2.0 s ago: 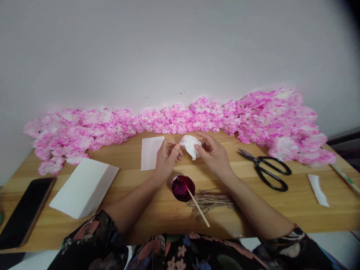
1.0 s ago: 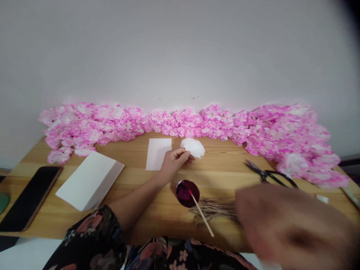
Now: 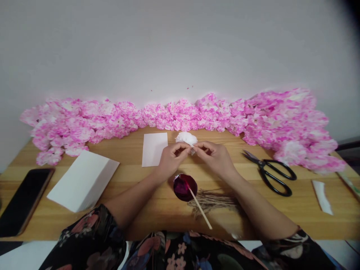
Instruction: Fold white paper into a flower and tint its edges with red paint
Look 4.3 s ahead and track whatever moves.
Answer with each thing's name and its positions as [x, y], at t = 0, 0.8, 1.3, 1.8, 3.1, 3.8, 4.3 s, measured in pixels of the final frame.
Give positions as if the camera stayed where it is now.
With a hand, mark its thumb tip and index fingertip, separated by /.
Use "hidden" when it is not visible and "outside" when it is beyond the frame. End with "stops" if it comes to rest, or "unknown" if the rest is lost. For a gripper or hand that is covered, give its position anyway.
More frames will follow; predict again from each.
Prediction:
left hand: [190, 149]/[191, 151] [189, 150]/[188, 153] [189, 151]/[188, 153] [189, 151]/[190, 153] [189, 151]/[188, 153] [189, 151]/[192, 151] [185, 144]/[178, 138]
right hand: [195, 149]/[193, 151] [194, 151]/[187, 149] [194, 151]/[190, 150] [194, 151]/[189, 152] [194, 151]/[190, 153] [192, 151]/[190, 150] [201, 142]/[201, 145]

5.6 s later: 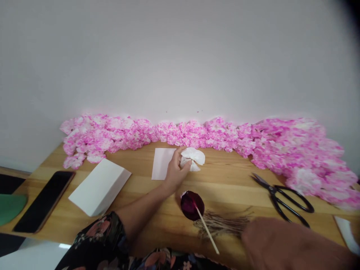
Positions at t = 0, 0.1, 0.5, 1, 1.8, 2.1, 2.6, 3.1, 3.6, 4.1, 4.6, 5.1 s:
left hand: [190, 162]/[185, 148] [190, 162]/[186, 149] [191, 164]/[188, 149] [195, 164]/[195, 167] [195, 168]/[197, 169] stops

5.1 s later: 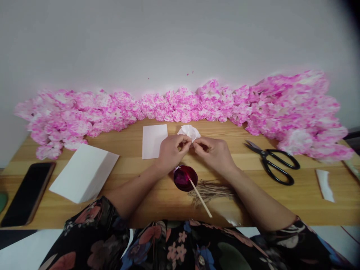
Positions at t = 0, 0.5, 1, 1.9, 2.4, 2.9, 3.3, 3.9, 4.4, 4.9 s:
right hand: [195, 145]/[193, 150] [197, 145]/[195, 150] [197, 143]/[194, 147] [197, 143]/[193, 145] [197, 144]/[195, 146] [199, 142]/[196, 144] [198, 144]/[197, 146] [196, 142]/[194, 137] [196, 141]/[191, 138] [195, 141]/[191, 141]

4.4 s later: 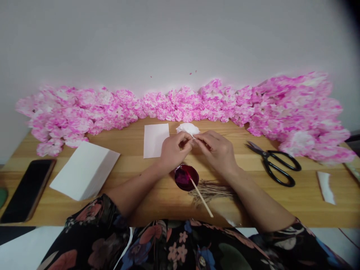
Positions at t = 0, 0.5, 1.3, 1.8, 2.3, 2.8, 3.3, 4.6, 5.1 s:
white paper flower: [188, 130] [189, 131] [193, 136] [191, 136] [193, 135] [191, 135] [193, 137] [194, 139] [193, 135]
left hand: [191, 142]/[191, 143] [191, 142]/[190, 142] [189, 142]/[189, 145] [187, 138]/[187, 142] [188, 140]/[189, 143] [188, 138]/[188, 141] [189, 141]/[189, 144] [193, 141]/[191, 144] [189, 134]/[188, 140]
right hand: [198, 141]/[193, 138] [197, 141]/[193, 140] [200, 137]/[197, 137] [199, 139]/[196, 139] [199, 137]/[197, 138] [199, 138]/[196, 139] [198, 136]/[196, 138] [198, 136]/[196, 136] [209, 127]/[203, 125]

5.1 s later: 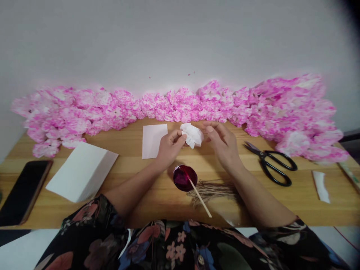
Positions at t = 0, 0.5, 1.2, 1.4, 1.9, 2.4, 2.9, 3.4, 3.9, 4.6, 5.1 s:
white paper flower: [192, 135] [192, 134] [194, 134] [193, 132] [193, 134] [190, 131] [194, 132] [191, 135] [191, 135] [193, 136] [200, 129]
left hand: [188, 135]/[186, 140] [190, 141]/[190, 145] [193, 140]/[192, 143] [192, 138]/[191, 141] [193, 138]/[192, 146] [191, 138]/[191, 146] [179, 130]/[181, 133] [194, 138]/[189, 132] [193, 141]/[190, 131] [195, 141]/[188, 128] [193, 141]/[192, 143]
right hand: [207, 127]/[202, 125] [194, 140]/[196, 136] [208, 129]/[203, 121] [194, 140]/[195, 129] [198, 137]/[197, 142] [195, 140]/[193, 134] [203, 134]/[202, 135] [200, 136]/[198, 135] [198, 141]/[198, 117] [195, 140]/[194, 125] [202, 136]/[205, 117]

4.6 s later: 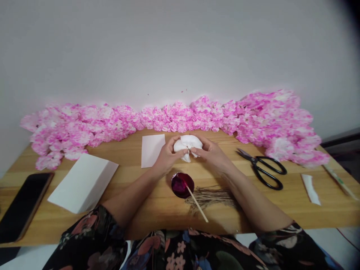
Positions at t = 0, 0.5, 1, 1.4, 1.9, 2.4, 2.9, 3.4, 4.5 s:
white paper flower: [188, 145] [194, 138] [181, 143] [183, 146] [188, 152] [193, 146] [194, 144] [193, 145] [193, 147]
left hand: [190, 149]/[184, 138] [188, 150]/[188, 151] [181, 143]/[185, 137] [170, 133]/[186, 135] [175, 137]/[187, 140] [172, 136]/[183, 136] [171, 135]/[181, 135] [174, 137]/[183, 136] [189, 155]/[187, 151]
right hand: [190, 149]/[189, 135] [196, 145]/[199, 128] [193, 152]/[188, 134] [195, 143]/[205, 122] [186, 154]/[186, 145] [193, 146]/[194, 143] [194, 146]/[195, 142] [196, 148]/[196, 149] [192, 148]/[193, 150]

